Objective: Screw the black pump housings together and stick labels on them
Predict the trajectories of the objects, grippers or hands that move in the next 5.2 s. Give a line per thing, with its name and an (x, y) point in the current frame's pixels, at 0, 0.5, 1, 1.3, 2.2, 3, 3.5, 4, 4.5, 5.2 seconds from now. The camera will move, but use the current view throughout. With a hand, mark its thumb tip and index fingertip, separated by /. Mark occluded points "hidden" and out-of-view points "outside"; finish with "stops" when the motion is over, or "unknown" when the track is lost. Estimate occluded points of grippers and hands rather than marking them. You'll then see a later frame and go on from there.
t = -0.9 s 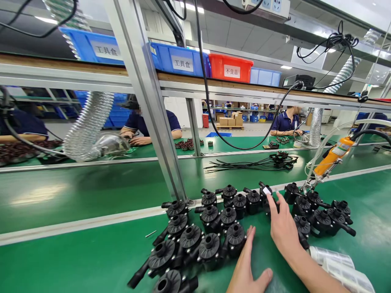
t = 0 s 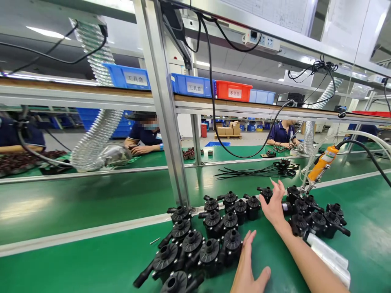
black pump housing: (266, 195) (274, 197) (269, 263) (269, 260) (269, 260) (273, 252) hidden hidden hidden (293, 253)
black pump housing: (253, 207) (253, 207) (253, 207) (253, 207) (253, 207) (253, 207) (252, 206) (264, 232) (262, 262) (263, 261)
small silver label: hidden hidden hidden (280, 257) (268, 271) hidden hidden hidden hidden hidden
small silver label: (265, 198) (268, 202) (272, 207) (287, 227) (275, 226) (265, 221) (256, 184) (278, 192) (276, 246) (265, 270)
left hand: (264, 274)/(254, 234) (265, 272)/(256, 235) outside/(258, 231) outside/(259, 239) outside/(265, 246) outside/(265, 241) (267, 273)/(256, 236) (277, 282)/(251, 228) (280, 291)/(262, 241) (285, 290)/(262, 242)
right hand: (264, 195)/(272, 182) (266, 194)/(270, 181) (272, 248)/(277, 216) (286, 250)/(288, 231) (271, 259)/(279, 230) (272, 255)/(268, 221) (258, 203)/(257, 185) (276, 216)/(280, 198) (280, 245)/(277, 252) (269, 262)/(273, 280)

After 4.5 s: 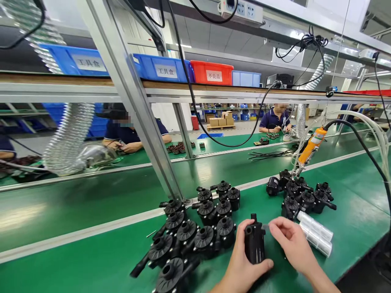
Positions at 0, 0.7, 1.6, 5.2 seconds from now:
black pump housing: (255, 242) (254, 241) (265, 214) hidden
small silver label: (266, 227) (256, 248) hidden hidden
left hand: (270, 264)/(253, 224) (274, 263)/(253, 225) (262, 266)/(253, 221) unknown
right hand: (269, 225)/(267, 231) (259, 241)/(263, 256) (271, 226)/(271, 208) unknown

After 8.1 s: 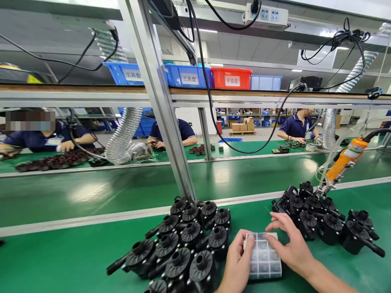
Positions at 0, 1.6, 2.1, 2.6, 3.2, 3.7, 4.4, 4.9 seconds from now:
black pump housing: (218, 242) (218, 242) (236, 243) (255, 245) (246, 230) (247, 231) (255, 226) (264, 205)
curled sheet of silver labels: (263, 256) (245, 273) (254, 278) (264, 283) stops
small silver label: hidden hidden hidden (250, 211) (246, 236) (247, 234) hidden hidden
small silver label: hidden hidden hidden (261, 193) (255, 198) (256, 198) (243, 195) (234, 193)
small silver label: hidden hidden hidden (269, 187) (262, 193) (261, 194) (260, 197) (245, 185)
left hand: (254, 236)/(254, 246) (268, 250)/(263, 240) (184, 220)/(195, 215) (273, 272)/(253, 224) (256, 242)/(239, 217) (256, 243)/(240, 218) (263, 253)/(245, 219) (261, 252)/(258, 236)
right hand: (270, 236)/(269, 217) (246, 237)/(253, 207) unknown

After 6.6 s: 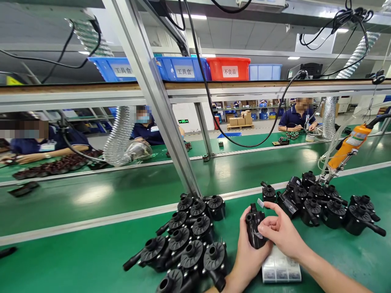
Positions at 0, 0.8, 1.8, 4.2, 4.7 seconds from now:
black pump housing: (216, 208) (216, 208) (216, 208) (215, 211) (231, 219)
right hand: (259, 226)/(263, 206) (259, 223)/(267, 204) (260, 222)/(267, 208) (213, 206)/(219, 191) unknown

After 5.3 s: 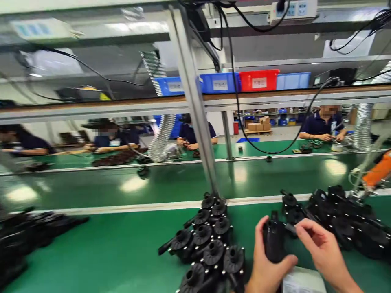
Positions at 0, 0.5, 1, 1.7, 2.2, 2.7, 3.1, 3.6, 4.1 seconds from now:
black pump housing: (274, 238) (277, 237) (278, 237) (296, 243) (308, 224) stops
curled sheet of silver labels: (304, 282) (304, 282) (304, 282) (304, 282) (309, 287) (305, 279) (304, 268) (303, 270) (304, 273)
small silver label: (291, 229) (281, 242) (279, 243) hidden hidden hidden hidden hidden hidden
left hand: (299, 259)/(271, 219) (295, 250)/(269, 219) (294, 249)/(271, 219) (305, 285)/(288, 237) outside/(307, 263) (309, 287)/(302, 256) (304, 275)/(301, 257) (294, 248)/(291, 257) (293, 244)/(288, 258)
right hand: (298, 231)/(297, 232) (285, 236)/(285, 248) (283, 238)/(283, 249) (292, 259)/(295, 244) (323, 237)/(312, 208) (322, 290)/(305, 265) (318, 266)/(311, 260) (311, 252)/(312, 261) (309, 252)/(302, 250)

